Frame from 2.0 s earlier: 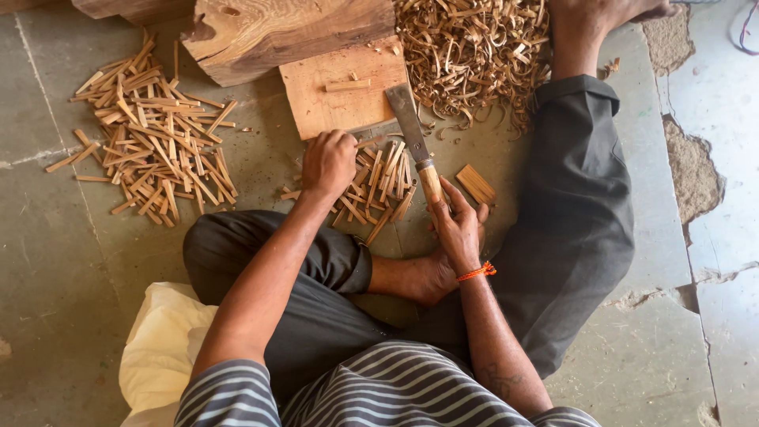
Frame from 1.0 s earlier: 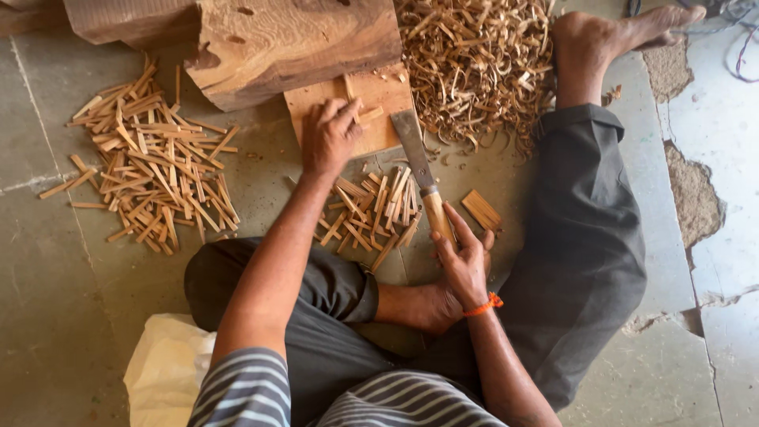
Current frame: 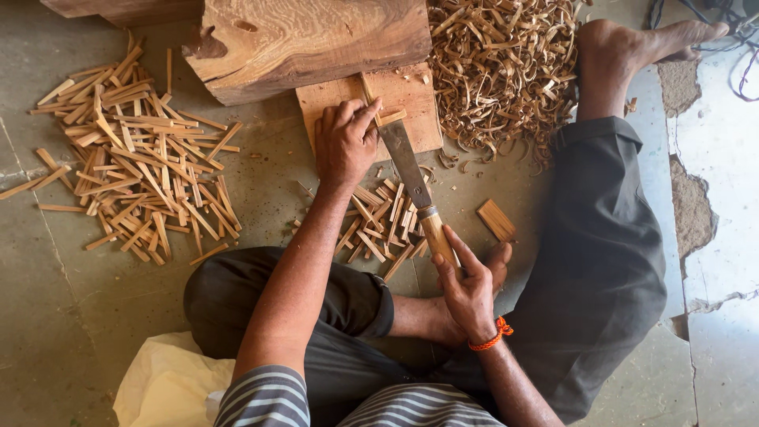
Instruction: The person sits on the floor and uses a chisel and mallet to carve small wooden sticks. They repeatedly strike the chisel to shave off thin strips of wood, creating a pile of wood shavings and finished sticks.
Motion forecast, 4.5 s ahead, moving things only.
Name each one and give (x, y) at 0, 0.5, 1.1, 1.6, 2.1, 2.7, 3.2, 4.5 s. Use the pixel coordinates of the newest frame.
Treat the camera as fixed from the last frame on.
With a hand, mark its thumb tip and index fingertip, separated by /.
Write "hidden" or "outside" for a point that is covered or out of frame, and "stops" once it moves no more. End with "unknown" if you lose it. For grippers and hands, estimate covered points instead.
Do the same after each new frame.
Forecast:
wide chisel with wooden handle: (421, 199) (415, 200) (411, 195) (400, 177) (401, 175) (400, 177) (430, 173) (429, 158)
thin wood strip: hidden hidden hidden hidden (384, 105) (379, 109) (378, 305) (378, 305)
left hand: (374, 127)/(375, 101) (368, 125)/(374, 114) (370, 120)/(378, 122) (364, 118)/(375, 111) (371, 126)/(367, 73) (369, 130)/(358, 77) (386, 128)/(381, 101) (381, 128)/(382, 105)
right hand: (437, 259)/(446, 229) (428, 257)/(438, 227) (425, 251)/(434, 223) (413, 229)/(423, 202) (409, 219)/(421, 193) (416, 227)/(423, 203) (437, 234)/(445, 203) (433, 222)/(441, 193)

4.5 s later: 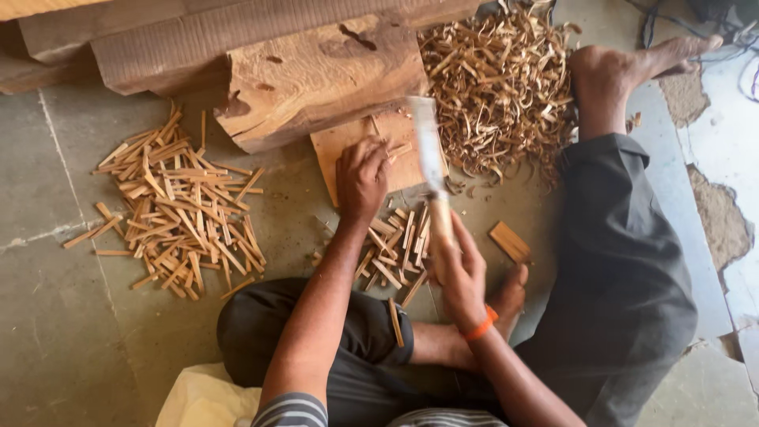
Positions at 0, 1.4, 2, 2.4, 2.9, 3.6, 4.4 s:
wide chisel with wooden handle: (435, 183) (445, 215) (419, 195) (426, 206) (425, 208) (451, 202) (407, 184)
right hand: (445, 243)/(451, 215) (460, 272)/(468, 241) (435, 245)/(443, 213) (441, 250)/(447, 222) (437, 253)/(444, 220) (460, 261)/(471, 232) (416, 228)/(426, 200)

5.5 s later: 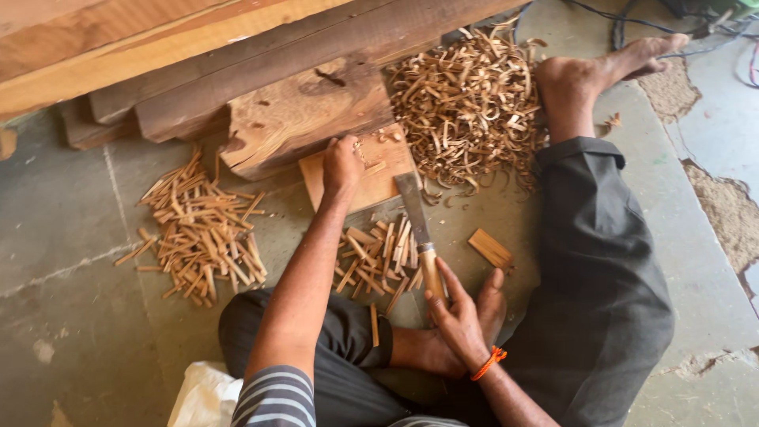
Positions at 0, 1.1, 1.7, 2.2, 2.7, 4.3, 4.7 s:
wide chisel with wooden handle: (422, 238) (396, 224) (405, 224) (412, 229) (413, 220) (410, 252) (451, 259)
thin wood strip: (375, 325) (375, 325) (345, 329) (405, 173) (427, 173) stops
left hand: (353, 150)/(353, 145) (351, 250)/(347, 228) (343, 337)/(354, 322) (373, 229)/(369, 219) (316, 216)/(311, 205) (511, 189)/(512, 182) (449, 179)/(449, 172)
right hand: (427, 295)/(436, 261) (410, 262)/(416, 238) (419, 263)/(427, 239) (426, 263)/(436, 241) (424, 271)/(437, 246) (404, 312)/(424, 275) (445, 297)/(444, 282)

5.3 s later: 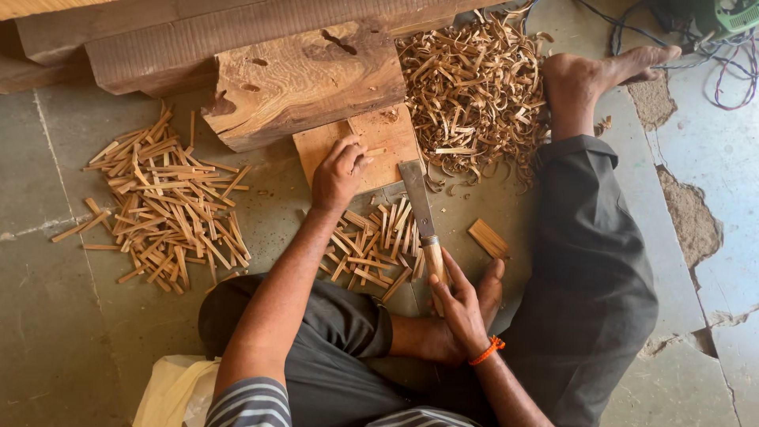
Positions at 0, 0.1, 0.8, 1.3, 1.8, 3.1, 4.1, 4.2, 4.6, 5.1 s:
wide chisel with wooden handle: (427, 231) (430, 227) (405, 213) (431, 174) (436, 205) (414, 211) (418, 208) (410, 215) (433, 193) (424, 193)
left hand: (370, 159)/(361, 151) (368, 157)/(361, 149) (368, 155)/(371, 152) (374, 157)/(369, 146) (375, 161)/(377, 150) (370, 156)/(376, 146) (370, 152)/(366, 133) (371, 157)/(369, 143) (373, 166)/(378, 167) (364, 167)/(369, 165)
right hand: (432, 280)/(440, 251) (437, 279)/(445, 248) (420, 264)/(428, 236) (440, 228)/(440, 203) (449, 262)/(459, 231) (435, 256)/(439, 229) (437, 260)/(442, 231) (433, 265)/(436, 235) (446, 251)/(448, 219) (441, 247)/(438, 217)

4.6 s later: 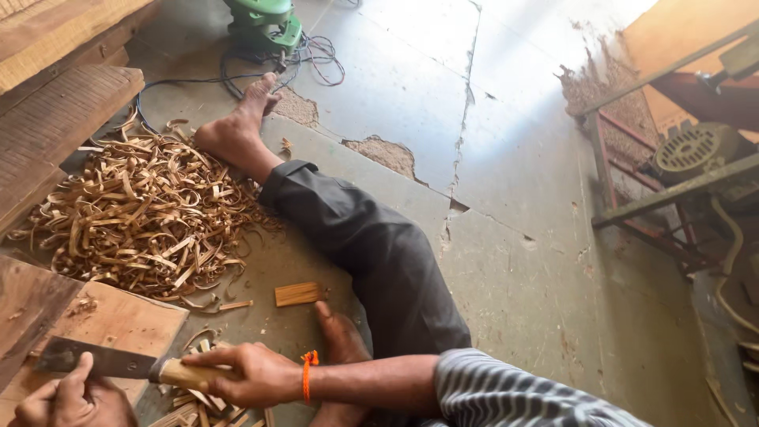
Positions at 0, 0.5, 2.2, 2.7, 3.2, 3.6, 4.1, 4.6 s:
wide chisel with wooden handle: (142, 368) (136, 375) (214, 318) (211, 329) (216, 347) (200, 333) (160, 371) (101, 378)
small flat wooden stick: hidden hidden hidden hidden hidden hidden (14, 368) outside
right hand: (215, 390)/(191, 363) (208, 392)/(183, 368) (261, 357)/(245, 326) (263, 364)/(246, 330) (276, 373)/(256, 344) (257, 371)/(242, 331) (224, 389)/(207, 358) (153, 394)/(137, 363)

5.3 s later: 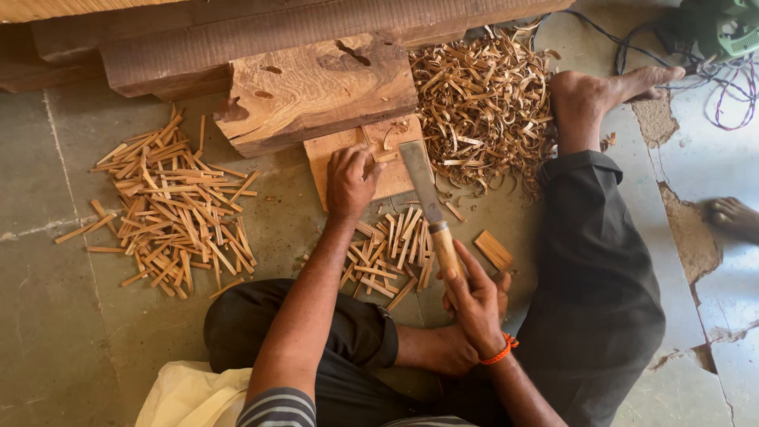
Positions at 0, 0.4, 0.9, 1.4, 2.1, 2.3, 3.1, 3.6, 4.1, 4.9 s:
wide chisel with wooden handle: (434, 217) (425, 218) (426, 219) (436, 219) (433, 215) (420, 214) (392, 191) (548, 176) (416, 214) (390, 195)
left hand: (386, 165)/(372, 148) (380, 164)/(372, 146) (384, 164)/(368, 138) (357, 140)/(363, 134) (370, 174)/(363, 153) (373, 171)/(365, 155) (371, 171)/(371, 155) (373, 166)/(369, 155) (372, 174)/(363, 161) (366, 173)/(367, 163)
right hand: (450, 272)/(455, 243) (445, 270)/(449, 242) (445, 272)/(451, 246) (454, 271)/(458, 245) (450, 270)/(455, 242) (436, 267)/(442, 240) (406, 235)/(414, 212) (533, 236)/(551, 208) (436, 268)/(440, 242) (407, 242)/(412, 219)

